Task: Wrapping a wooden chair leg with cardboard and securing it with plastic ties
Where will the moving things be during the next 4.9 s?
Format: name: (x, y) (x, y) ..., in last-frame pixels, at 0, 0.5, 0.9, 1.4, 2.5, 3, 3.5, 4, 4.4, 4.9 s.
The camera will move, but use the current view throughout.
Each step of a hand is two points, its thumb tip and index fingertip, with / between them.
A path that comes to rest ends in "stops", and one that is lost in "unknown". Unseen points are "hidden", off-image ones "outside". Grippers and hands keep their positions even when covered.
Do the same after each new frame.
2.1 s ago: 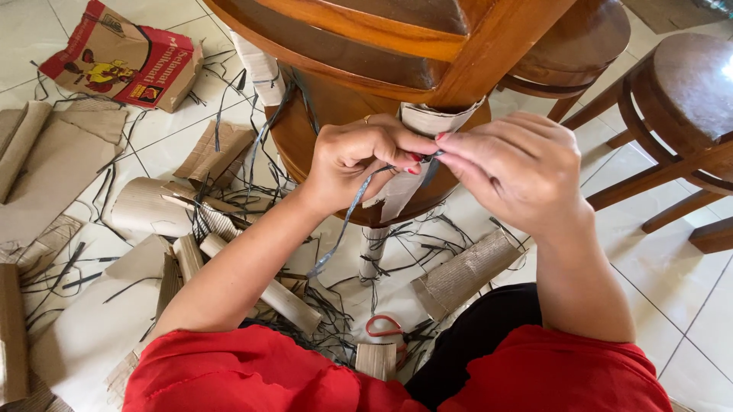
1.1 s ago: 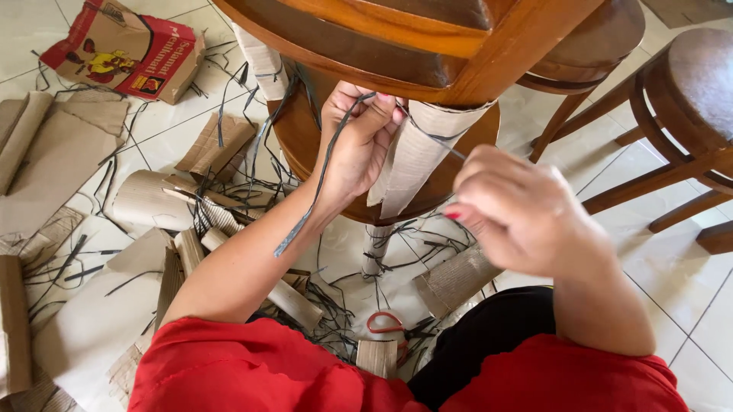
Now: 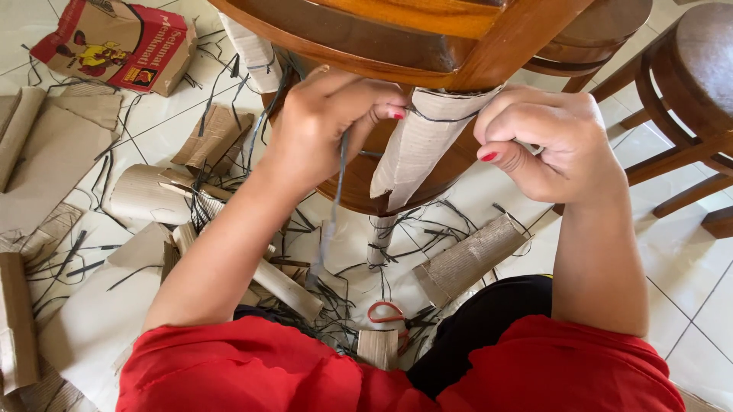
long dark grey plastic tie: (412, 112) (424, 122) (434, 118) (429, 128) (417, 131) (421, 119) (418, 118) (416, 133) stops
left hand: (383, 113)/(397, 102) (413, 146)/(406, 145) (431, 132)/(425, 120) (421, 138)/(433, 123) (419, 129)/(420, 123) (411, 120)/(412, 111) (412, 123)/(415, 117) (387, 128)/(395, 103) (402, 136)/(402, 103) (402, 134)/(407, 131)
right hand: (471, 151)/(498, 157) (468, 153)/(493, 157) (477, 173)/(503, 190) (406, 214)/(415, 201) (446, 132)/(447, 128) (427, 137)/(428, 132) (420, 126)/(432, 117) (414, 120)/(421, 122) (424, 122)/(421, 138) (422, 127)/(432, 141)

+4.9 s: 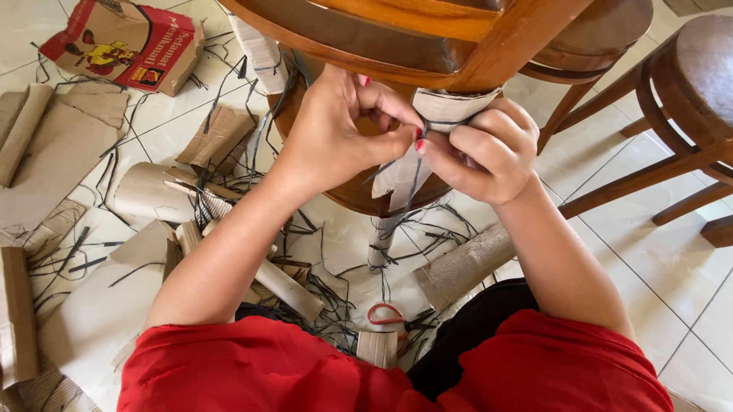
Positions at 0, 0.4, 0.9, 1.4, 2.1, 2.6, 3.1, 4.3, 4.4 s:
long dark grey plastic tie: (424, 129) (415, 129) (417, 129) (421, 121) (420, 116) (434, 129) (424, 127) (444, 143) (444, 143)
left hand: (406, 134)/(411, 131) (397, 129)/(404, 119) (371, 111)/(371, 111) (371, 104)/(370, 122) (361, 98)/(341, 103) (394, 119)/(391, 106) (410, 122)/(403, 110) (383, 150)/(398, 146) (361, 223)/(373, 187)
right hand: (426, 127)/(436, 141) (423, 133)/(421, 143) (440, 136)/(431, 152) (486, 141)/(483, 159) (481, 135)/(484, 149) (504, 123)/(510, 116) (437, 176)/(443, 177) (514, 151)/(510, 146) (497, 164)/(501, 159)

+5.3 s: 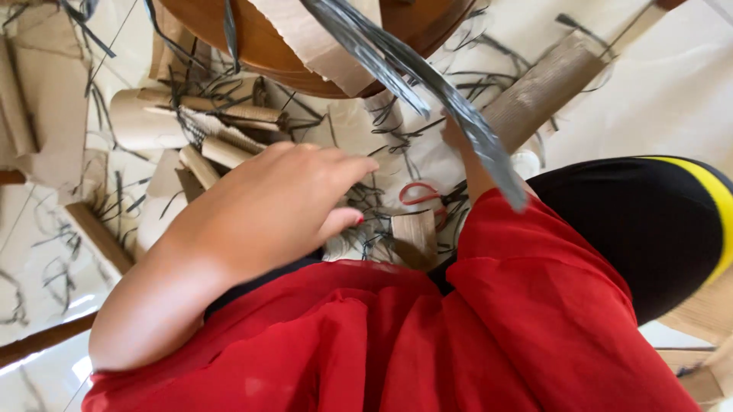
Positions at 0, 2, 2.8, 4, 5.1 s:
shorter dark grey plastic tie: hidden hidden outside (386, 32) (198, 24)
pale corrugated cardboard wrap: (326, 40) (326, 40) (326, 40) outside outside
left hand: (355, 216)/(364, 171) (224, 291)/(250, 187) (127, 233)/(135, 107) (309, 56)/outside (290, 42)/outside
right hand: (435, 134)/(433, 122) (419, 129)/(391, 110) outside (335, 40)/outside (257, 53)/outside

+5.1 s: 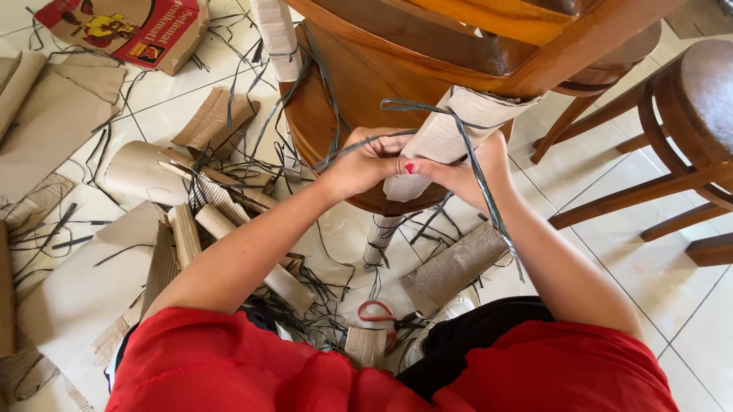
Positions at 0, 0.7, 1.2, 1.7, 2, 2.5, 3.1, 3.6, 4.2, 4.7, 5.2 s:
shorter dark grey plastic tie: (372, 141) (390, 122) (390, 125) (379, 166) (397, 164) (451, 160) (451, 175) (442, 175) (437, 160) (438, 175) (430, 175)
pale corrugated cardboard wrap: (441, 140) (447, 139) (443, 142) (450, 141) (450, 137) (459, 138) stops
left hand: (418, 169)/(424, 136) (418, 162)/(421, 139) (413, 135)/(415, 111) (391, 185)/(396, 180) (430, 183)/(435, 176) (445, 169)/(450, 159) (434, 175)/(449, 172) (437, 173)/(446, 178) (449, 186)/(440, 198) (413, 178)/(430, 184) (390, 164)/(413, 171)
right hand: (408, 169)/(429, 129) (420, 156)/(440, 125) (411, 154)/(436, 118) (407, 154)/(434, 129) (427, 153)/(443, 141) (471, 169)/(476, 182) (440, 181)/(437, 181) (475, 181)/(473, 178) (452, 163)/(446, 154) (464, 174)/(473, 174) (449, 229)/(457, 225)

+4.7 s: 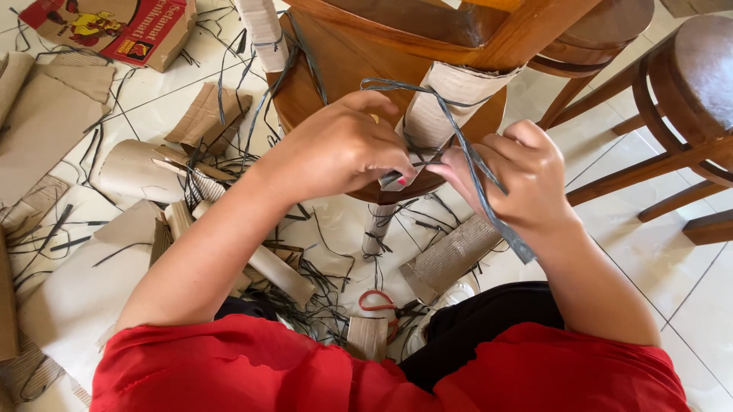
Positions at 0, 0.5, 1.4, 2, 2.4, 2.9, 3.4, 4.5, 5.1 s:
shorter dark grey plastic tie: (421, 162) (413, 163) (419, 143) (419, 141) (428, 147) (432, 149) (415, 151) (421, 135) (422, 137)
left hand: (396, 167)/(414, 173) (372, 154)/(396, 159) (358, 144)/(376, 140) (407, 148)/(407, 143) (404, 154)/(417, 157) (411, 158)/(423, 156) (420, 153)/(428, 151) (410, 142)/(406, 117) (412, 149)/(383, 93)
right hand: (447, 160)/(457, 161) (434, 217)/(441, 212) (484, 152)/(489, 161) (466, 150)/(482, 160) (483, 179)/(493, 182) (408, 214)/(421, 214) (429, 160)/(429, 166) (437, 137)/(435, 143) (434, 148)/(434, 141)

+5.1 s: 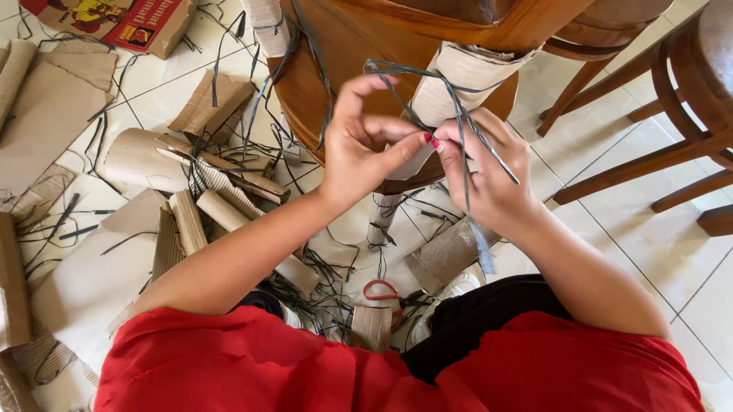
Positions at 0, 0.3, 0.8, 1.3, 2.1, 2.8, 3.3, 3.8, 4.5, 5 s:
left hand: (417, 142)/(387, 83) (415, 145)/(407, 77) (410, 144)/(405, 95) (398, 131)/(377, 75) (408, 148)/(410, 133) (401, 133)/(391, 139) (350, 231)/(358, 211) (375, 281)/(391, 283) (373, 338)/(387, 338) (370, 332)/(368, 335)
right hand: (440, 141)/(440, 133) (439, 146)/(439, 140) (428, 140)/(431, 141) (458, 157)/(453, 145) (477, 149)/(469, 150) (504, 139)/(477, 146) (487, 197)/(482, 194) (427, 218)/(428, 206) (414, 215)/(416, 211) (364, 239)/(360, 230)

